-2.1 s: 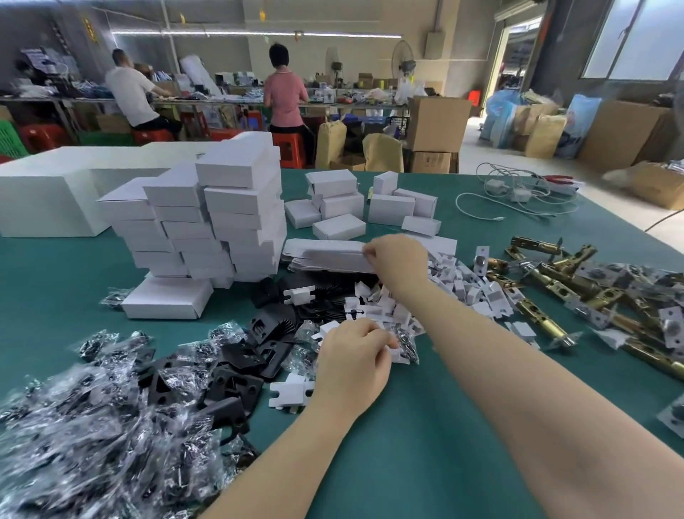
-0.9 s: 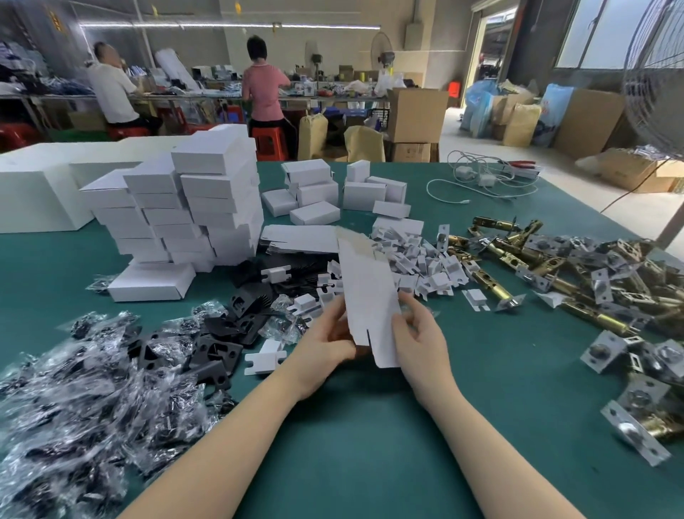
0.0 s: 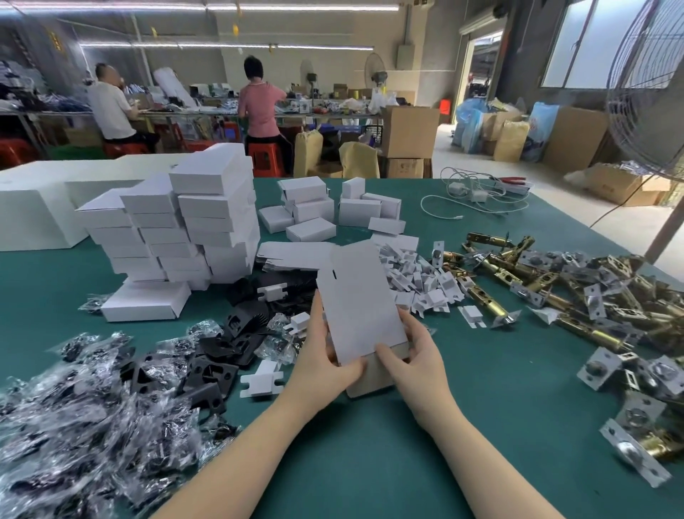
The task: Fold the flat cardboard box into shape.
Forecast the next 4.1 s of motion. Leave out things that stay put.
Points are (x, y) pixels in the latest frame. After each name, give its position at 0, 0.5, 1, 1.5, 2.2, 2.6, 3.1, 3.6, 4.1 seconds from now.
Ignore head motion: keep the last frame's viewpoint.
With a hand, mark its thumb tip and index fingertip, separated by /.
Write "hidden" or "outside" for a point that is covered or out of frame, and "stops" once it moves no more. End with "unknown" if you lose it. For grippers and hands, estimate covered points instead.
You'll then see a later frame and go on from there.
white cardboard box: (361, 310) (363, 309) (363, 306) (361, 306) (360, 307) (364, 310) (362, 307) (355, 316) (381, 344)
left hand: (359, 358)/(331, 287) (374, 352)/(345, 289) (364, 352)/(345, 294) (357, 349)/(345, 293) (359, 352)/(352, 295) (359, 336)/(336, 295) (344, 311)/(339, 302) (340, 321)/(346, 312) (361, 341)/(373, 330)
right hand: (377, 346)/(393, 306) (372, 351)/(392, 310) (372, 351)/(385, 308) (374, 346)/(384, 303) (376, 343)/(385, 308) (390, 344)/(386, 303) (397, 351)/(388, 299) (383, 315)/(372, 304) (400, 315)/(389, 338)

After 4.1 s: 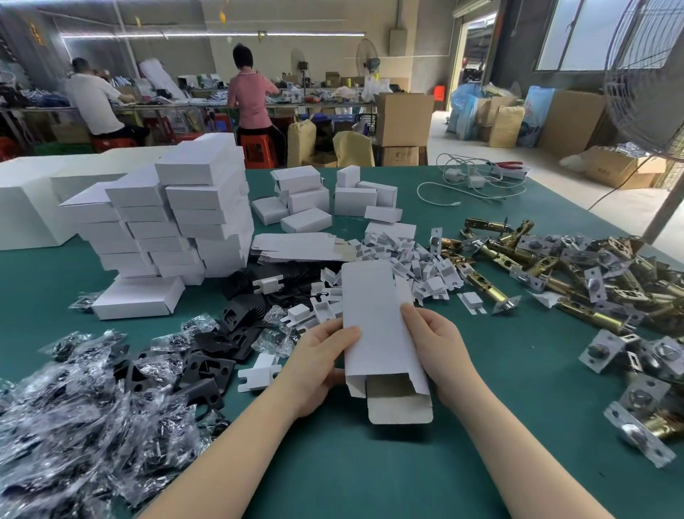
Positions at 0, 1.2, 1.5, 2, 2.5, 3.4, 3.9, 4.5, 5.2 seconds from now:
white cardboard box: (382, 334) (376, 309) (371, 315) (376, 320) (371, 323) (363, 316) (372, 314) (374, 318) (363, 321)
left hand: (361, 332)/(373, 320) (353, 320)/(350, 293) (338, 317)/(356, 301) (354, 323)/(357, 302) (355, 324)/(354, 310) (348, 320)/(348, 309) (354, 317)/(368, 323) (365, 334)/(376, 328) (388, 355)/(370, 305)
right hand: (400, 304)/(389, 327) (401, 312)/(401, 289) (393, 313)/(391, 286) (399, 329)/(393, 295) (387, 326)/(385, 313) (379, 352)/(373, 330) (388, 323)/(387, 323) (387, 330)/(393, 317) (405, 313)/(414, 286)

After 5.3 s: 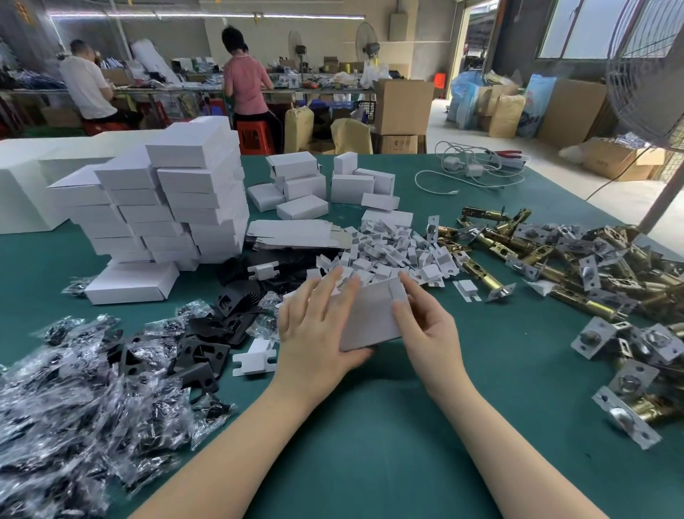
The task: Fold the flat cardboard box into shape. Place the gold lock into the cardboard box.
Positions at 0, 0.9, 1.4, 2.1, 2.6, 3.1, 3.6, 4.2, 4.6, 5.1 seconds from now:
white cardboard box: (361, 314) (362, 313) (360, 313) (353, 310) (400, 309) (375, 317) (375, 309) (371, 303) stops
gold lock latch: (586, 305) (586, 305) (586, 305) (586, 305) (586, 305) (586, 305) (568, 301) (554, 298) (547, 302) (516, 269)
left hand: (370, 350)/(351, 279) (367, 349)/(347, 284) (362, 352)/(344, 284) (366, 343)/(335, 278) (379, 336)/(344, 262) (375, 337)/(362, 299) (373, 330)/(364, 298) (363, 322)/(355, 293) stops
right hand: (393, 301)/(397, 272) (400, 294)/(396, 278) (395, 297)/(394, 280) (377, 311)/(380, 274) (437, 287)/(419, 292) (427, 289)/(422, 283) (576, 306)/(570, 306) (566, 304)/(568, 298) (540, 299)/(544, 291) (525, 251)/(542, 252)

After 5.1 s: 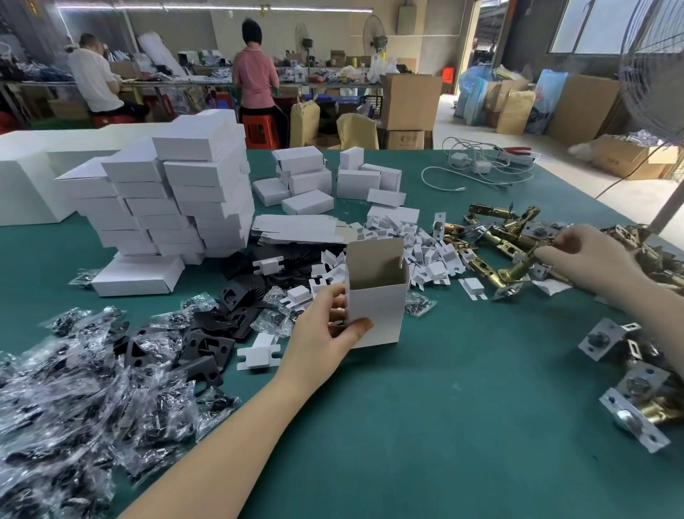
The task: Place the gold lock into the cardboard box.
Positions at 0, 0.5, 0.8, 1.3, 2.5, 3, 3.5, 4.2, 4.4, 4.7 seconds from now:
gold lock latch: (524, 268) (523, 263) (540, 261) (498, 216) hidden hidden hidden hidden hidden hidden
small white notched insert: (472, 288) (472, 288) (472, 288) (472, 288) (472, 288) (466, 276) (460, 265) (385, 252) stops
right hand: (533, 250)/(551, 251) (521, 253)/(532, 241) (540, 238)/(557, 242) (504, 192)/(510, 186) (401, 311)/(408, 303) (449, 294)/(455, 273) (459, 270)/(455, 249) (398, 262)/(382, 240) (398, 261)/(387, 243) (392, 266)/(384, 251)

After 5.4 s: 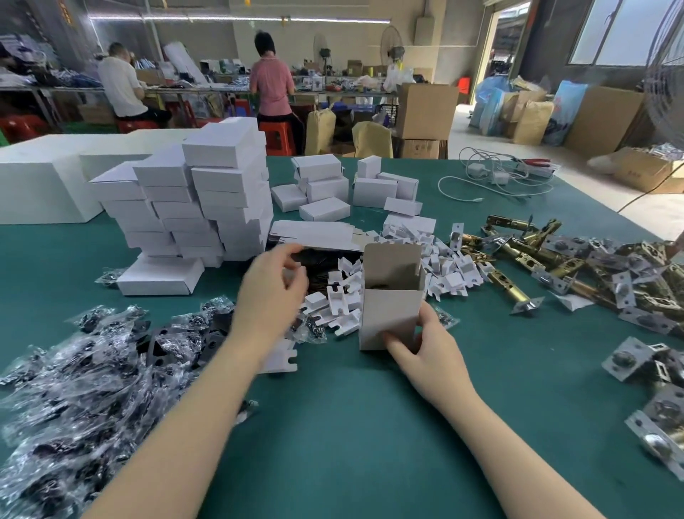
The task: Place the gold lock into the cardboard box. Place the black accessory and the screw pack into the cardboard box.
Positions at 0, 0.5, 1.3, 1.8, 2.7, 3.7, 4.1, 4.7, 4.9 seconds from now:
black accessory plate: hidden hidden (248, 291) (265, 265) (275, 263) (399, 263) (401, 273) hidden hidden
left hand: (303, 267)/(304, 244) (260, 301)/(253, 301) (225, 274)/(233, 284) (263, 253)/(270, 249) (278, 239)/(284, 237) (399, 254)/(407, 249) (399, 271)/(405, 268) (405, 270)/(410, 278) (371, 227)/(373, 238)

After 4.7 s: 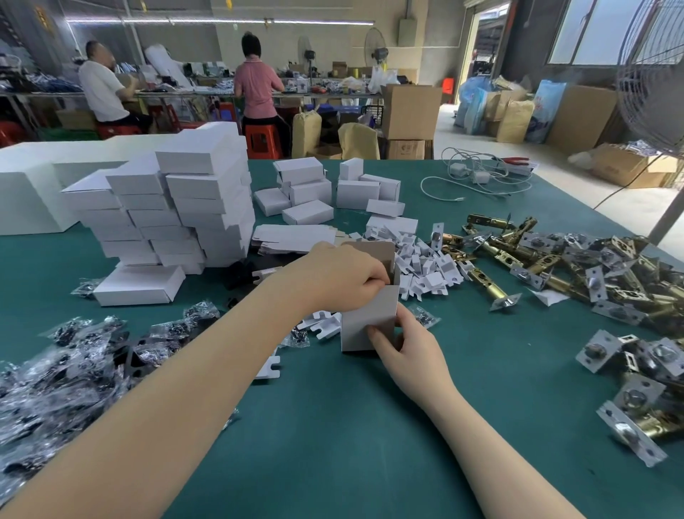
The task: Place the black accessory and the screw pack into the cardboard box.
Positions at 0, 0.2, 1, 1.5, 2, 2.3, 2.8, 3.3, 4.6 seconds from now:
clear plastic screw pack: hidden hidden (212, 306) (211, 288) (379, 270) (376, 276) (376, 277) (373, 282) hidden
left hand: (382, 272)/(388, 280) (345, 231)/(348, 243) (206, 304)/(190, 284) (213, 285)/(203, 284) (371, 259)/(372, 254) (372, 259)/(377, 259) (374, 261)/(374, 257) (362, 261)/(373, 263) (349, 288)/(359, 282)
right hand: (372, 332)/(374, 308) (371, 332)/(373, 306) (371, 333)/(373, 309) (371, 333)/(373, 308) (372, 335)/(375, 305) (370, 332)/(376, 305) (371, 333)/(376, 307) (369, 334)/(373, 303) (386, 283)/(393, 269)

